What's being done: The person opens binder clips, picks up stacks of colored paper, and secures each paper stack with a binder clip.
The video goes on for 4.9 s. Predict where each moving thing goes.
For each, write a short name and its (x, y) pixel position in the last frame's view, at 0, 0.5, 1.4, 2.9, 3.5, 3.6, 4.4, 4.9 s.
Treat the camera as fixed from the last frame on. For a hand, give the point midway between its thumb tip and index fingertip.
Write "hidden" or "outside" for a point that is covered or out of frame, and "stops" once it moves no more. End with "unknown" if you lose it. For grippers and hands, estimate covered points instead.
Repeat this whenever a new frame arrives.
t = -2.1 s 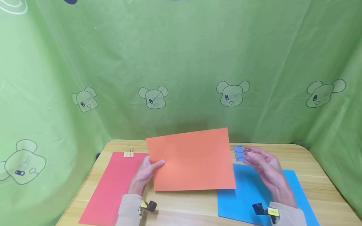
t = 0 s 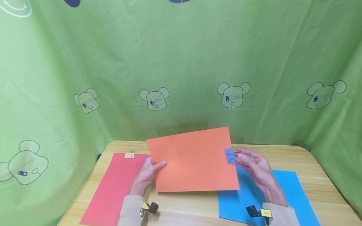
orange paper stack: (193, 161) (194, 160) (191, 176) (182, 191) (179, 187) (179, 186) (180, 187) (178, 184)
blue binder clip: (230, 156) (230, 157) (222, 161) (200, 163) (186, 151) (185, 151) stops
left hand: (174, 159) (175, 159) (169, 159) (180, 170) (174, 166) (173, 165) (171, 162) (176, 168)
right hand: (246, 152) (247, 153) (236, 155) (221, 160) (241, 157) (244, 154) (256, 154) (258, 153)

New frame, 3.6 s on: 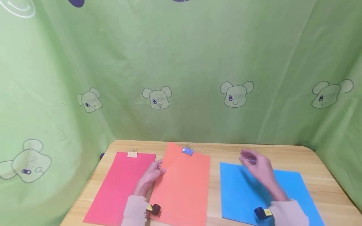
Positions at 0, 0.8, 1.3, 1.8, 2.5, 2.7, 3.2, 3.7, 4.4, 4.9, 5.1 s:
blue paper stack: (263, 196) (263, 196) (263, 196) (263, 196) (263, 196) (263, 196) (263, 196) (261, 194) (254, 188) (250, 168) (251, 161)
blue binder clip: (252, 161) (252, 161) (252, 159) (257, 159) (273, 160) (278, 162) (296, 169) (311, 169) (318, 170) (326, 173) (325, 172)
left hand: (176, 165) (173, 161) (179, 168) (199, 165) (238, 167) (241, 170) (240, 174) (241, 172) (236, 157) (226, 146) (223, 142)
right hand: (248, 153) (260, 154) (261, 153) (267, 155) (282, 158) (287, 160) (305, 161) (319, 163) (332, 167) (339, 169) (339, 170)

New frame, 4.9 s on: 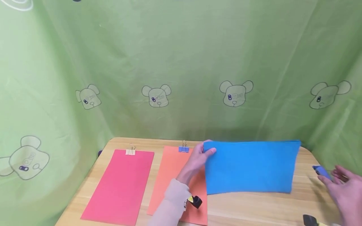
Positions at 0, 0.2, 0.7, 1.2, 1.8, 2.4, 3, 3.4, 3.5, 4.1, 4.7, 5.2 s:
blue paper stack: (251, 167) (249, 160) (238, 158) (209, 154) (198, 157) (195, 155) (193, 161) (196, 177) (196, 179) (193, 158) (195, 153) (197, 153)
blue binder clip: (322, 173) (321, 172) (308, 171) (303, 170) (300, 168) (299, 168) (298, 169) (296, 171) (296, 171) (293, 171) (291, 168) (287, 163)
left hand: (224, 145) (222, 141) (210, 138) (186, 138) (179, 148) (178, 147) (182, 155) unknown
right hand: (335, 169) (334, 170) (319, 166) (311, 166) (310, 167) (307, 165) (307, 166) (307, 167) (307, 167) (305, 166) (304, 164) (304, 161)

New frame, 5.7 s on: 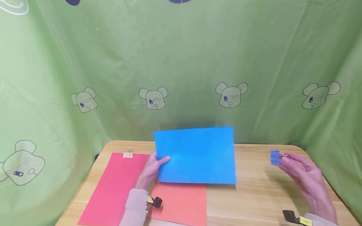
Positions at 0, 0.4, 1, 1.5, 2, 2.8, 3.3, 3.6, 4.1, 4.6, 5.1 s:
blue paper stack: (196, 156) (197, 157) (199, 159) (201, 160) (203, 160) (204, 162) (205, 162) (205, 163) (205, 162) (206, 162) (215, 170)
blue binder clip: (276, 158) (268, 157) (261, 157) (257, 157) (253, 157) (249, 158) (246, 159) (244, 160) (243, 160) (244, 159) (250, 158)
left hand: (179, 154) (180, 156) (182, 156) (183, 156) (185, 157) (186, 157) (187, 157) (187, 157) (186, 156) (188, 157) (191, 161)
right hand: (293, 158) (285, 157) (278, 156) (273, 156) (269, 156) (264, 156) (261, 157) (259, 158) (258, 157) (259, 157) (265, 153)

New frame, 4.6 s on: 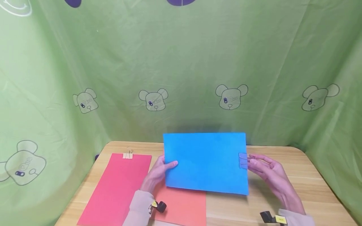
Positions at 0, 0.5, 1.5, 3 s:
blue paper stack: (206, 163) (214, 172) (228, 189) (239, 192)
blue binder clip: (244, 161) (250, 160) (254, 166) (238, 157)
left hand: (188, 158) (190, 162) (208, 180) (224, 185)
right hand: (259, 159) (264, 155) (266, 156) (271, 157)

